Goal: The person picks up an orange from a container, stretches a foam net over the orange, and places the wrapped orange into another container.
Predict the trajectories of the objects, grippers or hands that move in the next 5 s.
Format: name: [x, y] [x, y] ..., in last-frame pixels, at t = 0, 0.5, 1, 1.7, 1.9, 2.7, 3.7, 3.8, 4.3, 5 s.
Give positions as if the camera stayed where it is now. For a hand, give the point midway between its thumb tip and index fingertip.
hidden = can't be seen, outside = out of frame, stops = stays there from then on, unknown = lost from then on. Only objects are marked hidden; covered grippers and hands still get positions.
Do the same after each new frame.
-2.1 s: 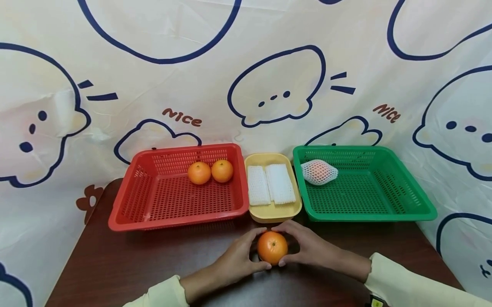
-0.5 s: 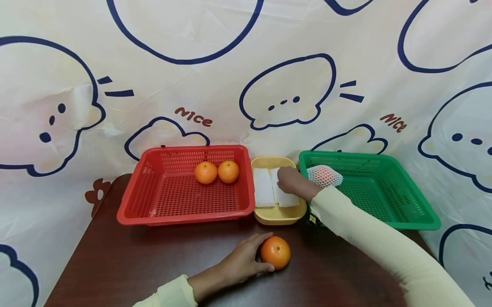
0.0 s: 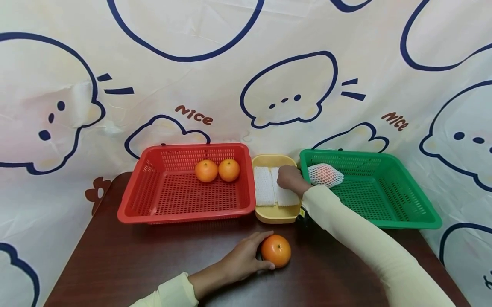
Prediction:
white foam net: [285, 189] [284, 186] [282, 182] [280, 176] [279, 181] [273, 204] [270, 202] [270, 203] [275, 206] [274, 210]
left hand: [269, 248] [270, 249] [269, 249] [271, 240] [270, 228] [258, 194] [258, 194] [258, 195] [262, 198] [265, 202]
right hand: [277, 181] [274, 180] [280, 172] [276, 165] [274, 170] [270, 193] [272, 188] [274, 188] [268, 207] [269, 217]

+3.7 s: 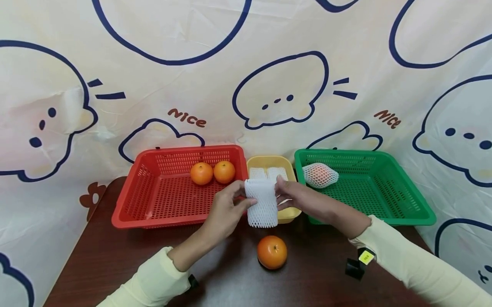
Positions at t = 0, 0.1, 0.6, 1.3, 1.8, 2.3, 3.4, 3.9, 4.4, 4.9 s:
white foam net: [262, 203] [262, 204] [267, 207] [266, 211] [264, 202] [267, 196] [269, 199] [271, 215] [272, 228] [274, 248]
left hand: [252, 196] [252, 196] [256, 199] [258, 203] [252, 194] [251, 202] [243, 184] [257, 207] [251, 214] [251, 235]
right hand: [266, 189] [268, 188] [262, 207] [264, 218] [260, 202] [262, 201] [269, 198] [274, 181] [274, 213] [278, 232]

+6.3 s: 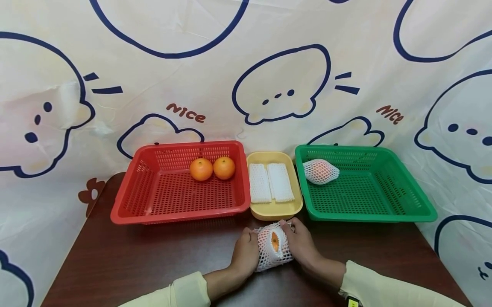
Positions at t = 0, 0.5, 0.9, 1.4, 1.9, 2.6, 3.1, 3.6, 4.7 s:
orange: [272, 246] [272, 244] [272, 241] [271, 239] [271, 238] [272, 236] [269, 235] [268, 230] [276, 208]
white foam net: [272, 246] [272, 245] [272, 242] [271, 240] [271, 240] [272, 239] [269, 238] [268, 234] [276, 216]
left hand: [251, 235] [253, 234] [255, 230] [254, 227] [254, 224] [259, 222] [258, 221] [259, 218] [265, 201]
right hand: [278, 225] [277, 224] [275, 220] [274, 219] [273, 218] [271, 221] [275, 218] [266, 227] [273, 200]

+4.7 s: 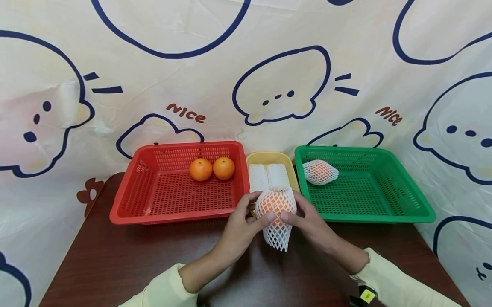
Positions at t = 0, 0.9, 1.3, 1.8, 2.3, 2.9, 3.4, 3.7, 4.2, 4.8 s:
orange: [276, 209] [275, 212] [318, 183] [357, 169] [359, 171] [356, 174] [357, 175] stops
white foam net: [276, 217] [276, 220] [319, 188] [357, 170] [359, 172] [357, 175] [361, 177] stops
left hand: [265, 202] [265, 205] [279, 216] [318, 215] [321, 216] [320, 215] [319, 213] [270, 214] [157, 210] [141, 214]
right hand: [273, 200] [273, 207] [310, 182] [348, 167] [352, 170] [349, 173] [347, 166] [305, 153] [218, 153] [215, 167]

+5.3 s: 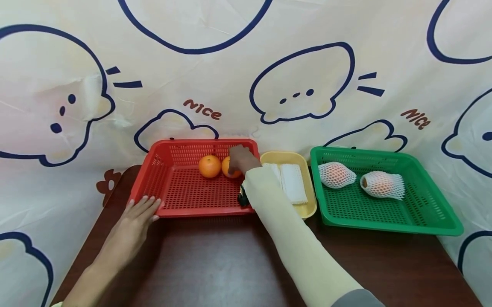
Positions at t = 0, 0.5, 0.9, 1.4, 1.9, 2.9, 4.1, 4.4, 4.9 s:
orange: [231, 167] [231, 167] [231, 158] [252, 150] [275, 168] [287, 210] [284, 245] stops
left hand: [155, 209] [154, 208] [155, 208] [178, 194] [244, 176] [278, 205] [278, 243] stops
right hand: [225, 166] [222, 163] [223, 156] [243, 148] [265, 165] [281, 205] [278, 244] stops

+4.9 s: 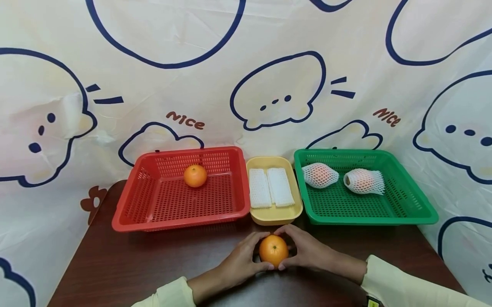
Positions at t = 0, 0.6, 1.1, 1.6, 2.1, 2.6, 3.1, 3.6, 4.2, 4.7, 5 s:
white foam net: [259, 188] [259, 188] [259, 188] [257, 188] [255, 186] [255, 184] [271, 169] [278, 172] [281, 197] [279, 213] [273, 216]
left hand: [269, 249] [269, 249] [270, 248] [269, 248] [270, 248] [270, 248] [270, 248] [270, 248] [270, 248] [268, 230] [262, 216]
right hand: [270, 250] [271, 249] [264, 203] [258, 184] [249, 181] [253, 178] [270, 164] [276, 166] [279, 191] [275, 204] [272, 210]

